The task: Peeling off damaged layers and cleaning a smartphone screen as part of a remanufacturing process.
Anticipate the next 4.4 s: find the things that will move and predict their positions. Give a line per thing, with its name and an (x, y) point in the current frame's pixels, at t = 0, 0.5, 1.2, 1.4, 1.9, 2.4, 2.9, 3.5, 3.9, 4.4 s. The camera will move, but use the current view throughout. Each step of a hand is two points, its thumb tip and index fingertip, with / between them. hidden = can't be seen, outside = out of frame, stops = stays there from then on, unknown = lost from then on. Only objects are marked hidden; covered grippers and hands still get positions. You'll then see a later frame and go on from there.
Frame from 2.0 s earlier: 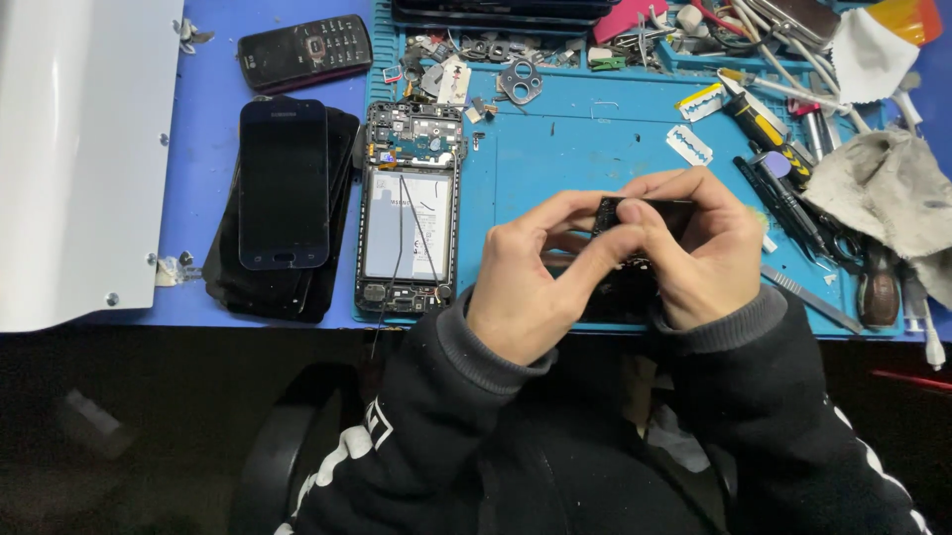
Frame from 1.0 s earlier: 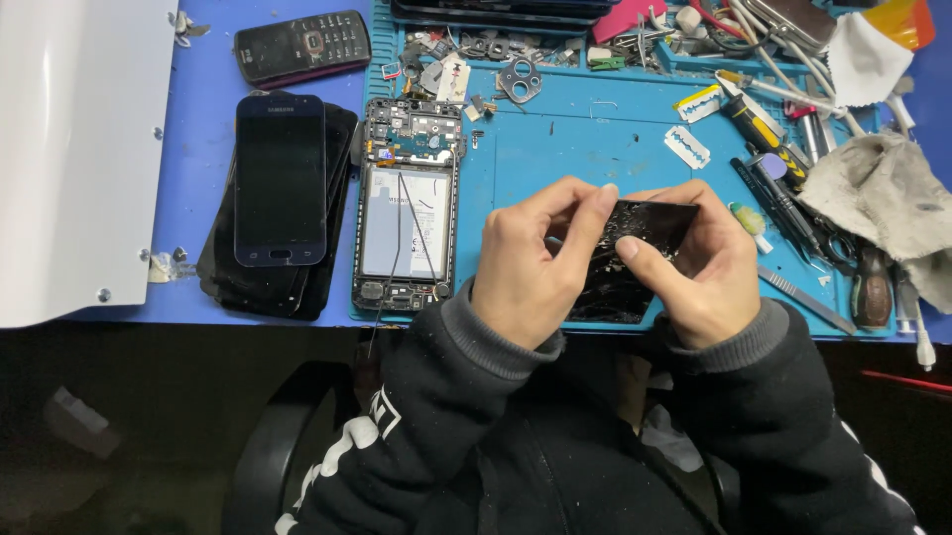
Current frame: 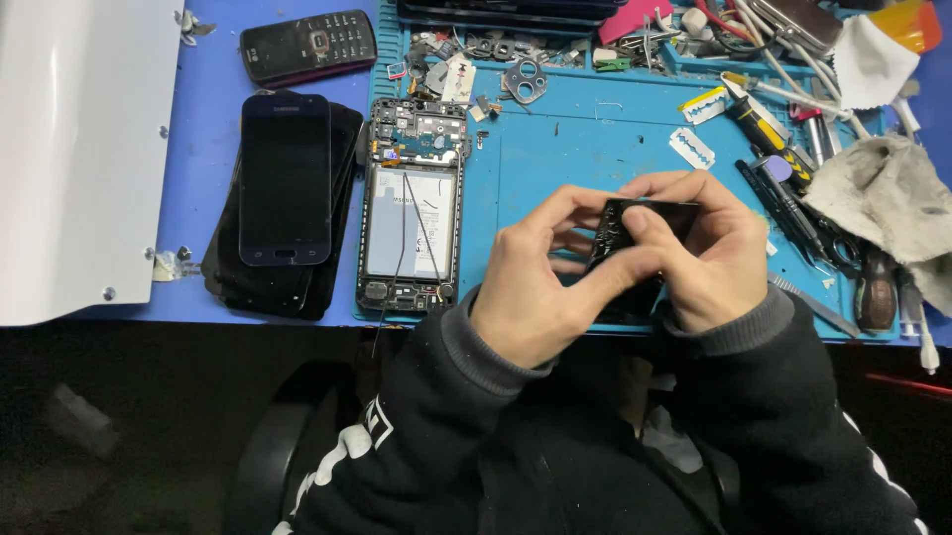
black smartphone screen panel: (634, 259) (635, 260) (638, 260) (632, 262) (631, 261) (632, 261) (642, 261) (646, 258) (644, 229) (674, 216)
left hand: (653, 266)/(627, 213) (618, 231)/(617, 204) (631, 253)/(625, 209) (613, 223)/(619, 211) (606, 234)/(614, 207) (612, 238)/(626, 211) (622, 231)/(619, 212) (635, 230)/(599, 151) (619, 207)/(591, 153) (646, 211)/(651, 184)
right hand: (635, 218)/(645, 208) (635, 209)/(644, 207) (635, 216)/(649, 210) (634, 235)/(649, 214) (631, 210)/(647, 210) (630, 214)/(647, 217) (640, 219)/(647, 201) (650, 193)/(665, 180) (675, 199)/(684, 170) (724, 216)/(749, 195)

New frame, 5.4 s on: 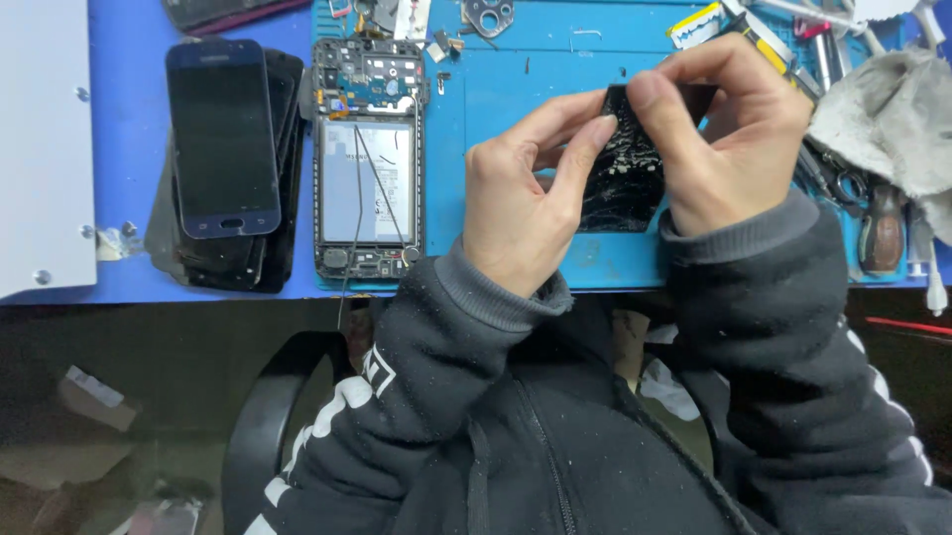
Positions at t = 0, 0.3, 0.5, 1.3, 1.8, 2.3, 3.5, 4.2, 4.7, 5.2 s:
left hand: (609, 128)/(606, 93) (603, 106)/(605, 110) (611, 116)/(611, 91) (626, 120)/(629, 88) (620, 124)/(620, 97) (617, 108)/(614, 101) (610, 122)/(608, 111) (612, 138)/(611, 110) (621, 125)/(615, 114) (634, 112)/(615, 120)
right hand: (641, 92)/(657, 95) (625, 119)/(644, 94) (635, 98)/(638, 82) (646, 93)/(647, 64) (644, 96)/(653, 72) (652, 93)/(661, 69) (640, 112)/(656, 82) (634, 110)/(657, 91) (649, 127)/(680, 69) (648, 139)/(676, 92)

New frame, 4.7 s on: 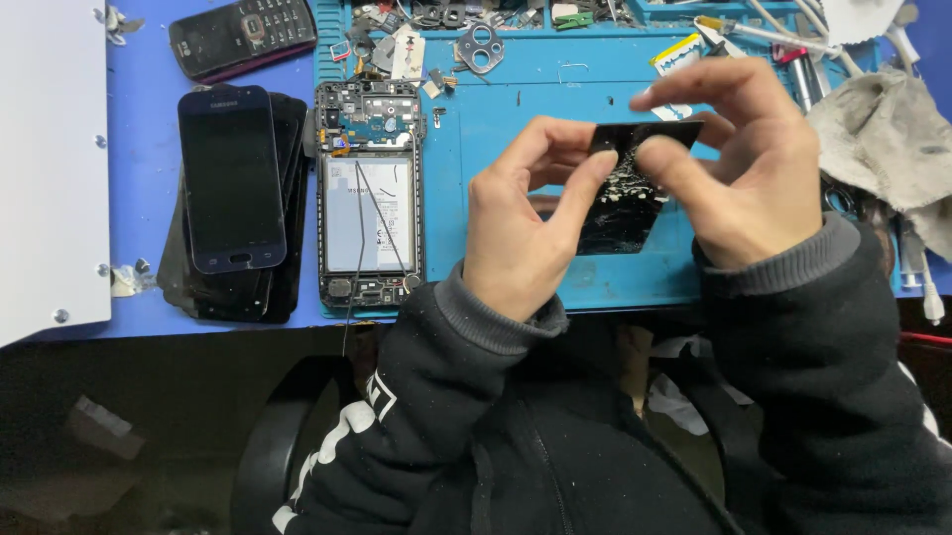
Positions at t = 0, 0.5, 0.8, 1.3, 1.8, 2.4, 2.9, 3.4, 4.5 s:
left hand: (609, 157)/(603, 146) (621, 144)/(604, 151) (625, 186)/(609, 145) (613, 152)/(603, 148) (619, 149)/(604, 152) (621, 146)/(610, 151) (638, 166)/(623, 147) (641, 181)/(623, 147) (617, 180)/(613, 151)
right hand: (636, 157)/(662, 103) (636, 168)/(660, 124) (649, 138)/(659, 124) (637, 169)/(657, 123) (630, 174)/(652, 137) (635, 176)/(651, 145) (645, 157)/(654, 141) (648, 148)/(652, 141) (642, 153)/(649, 136)

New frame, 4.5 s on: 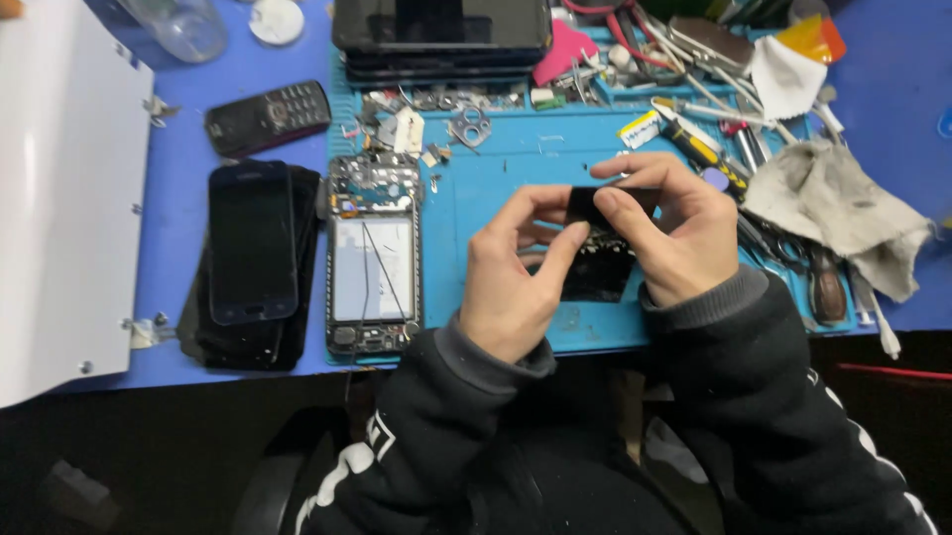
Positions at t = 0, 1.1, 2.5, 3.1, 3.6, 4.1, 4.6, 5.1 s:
left hand: (585, 229)/(580, 204) (575, 228)/(569, 200) (582, 229)/(573, 200) (582, 234)/(574, 205) (582, 235)/(573, 204) (579, 231)/(574, 199) (574, 227)/(568, 203) (563, 220)/(560, 197)
right hand: (606, 206)/(611, 191) (599, 225)/(597, 189) (607, 213)/(604, 189) (615, 228)/(607, 195) (611, 240)/(611, 196) (596, 239)/(615, 196) (597, 216)/(609, 206) (586, 252)/(595, 200)

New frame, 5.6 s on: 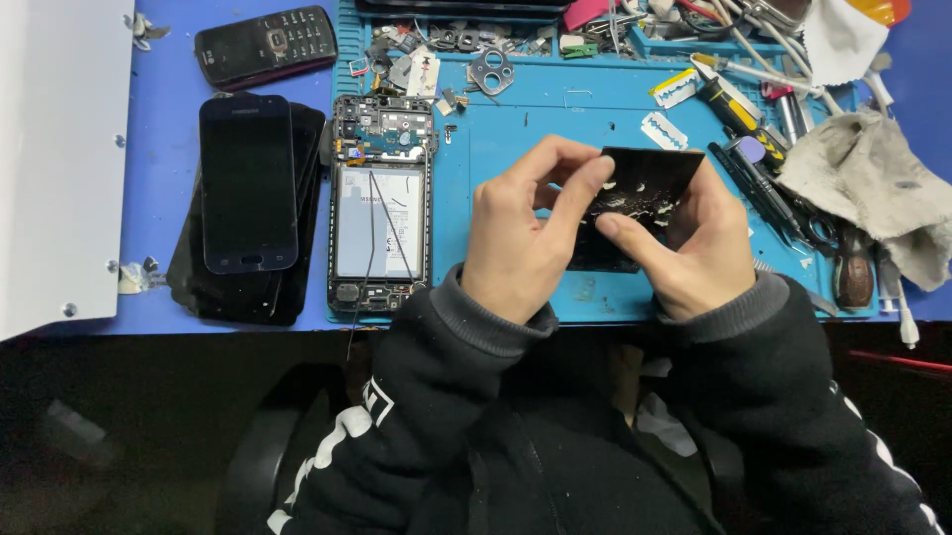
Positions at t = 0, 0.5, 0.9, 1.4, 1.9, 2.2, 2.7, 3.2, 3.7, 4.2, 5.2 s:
left hand: (607, 175)/(603, 159) (628, 217)/(614, 155) (605, 209)/(605, 160) (602, 174)/(603, 163) (608, 177)/(602, 169) (608, 211)/(605, 172) (611, 211)/(605, 170) (606, 189)/(601, 172) (611, 180)/(603, 169) (624, 199)/(611, 167) (614, 217)/(600, 172)
right hand: (609, 221)/(636, 162) (617, 194)/(641, 164) (627, 202)/(646, 163) (616, 225)/(639, 160) (613, 221)/(637, 161) (626, 194)/(640, 168) (626, 206)/(640, 158) (625, 220)/(638, 162) (614, 225)/(634, 165) stops

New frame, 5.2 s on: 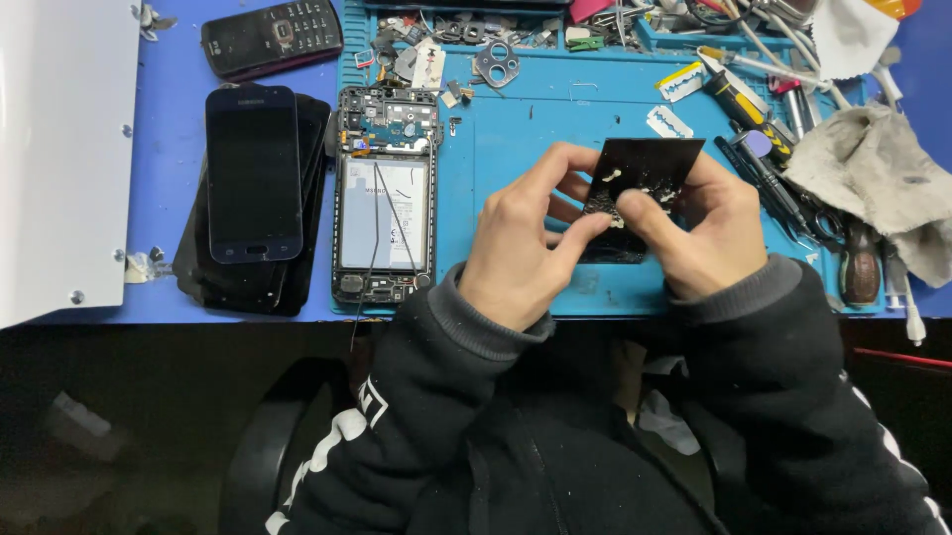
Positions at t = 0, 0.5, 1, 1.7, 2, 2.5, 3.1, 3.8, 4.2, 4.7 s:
left hand: (610, 216)/(596, 171) (616, 190)/(600, 169) (619, 193)/(604, 168) (608, 187)/(602, 161) (613, 233)/(607, 156) (600, 219)/(598, 163) (602, 216)/(599, 165) (597, 222)/(600, 164) (606, 189)/(593, 174) (627, 203)/(602, 175)
right hand: (612, 217)/(624, 167) (616, 235)/(628, 165) (607, 232)/(628, 163) (609, 237)/(625, 166) (620, 198)/(632, 161) (614, 204)/(623, 166) (610, 200)/(619, 165) (611, 197)/(626, 159) (607, 229)/(625, 164) (606, 223)/(627, 164)

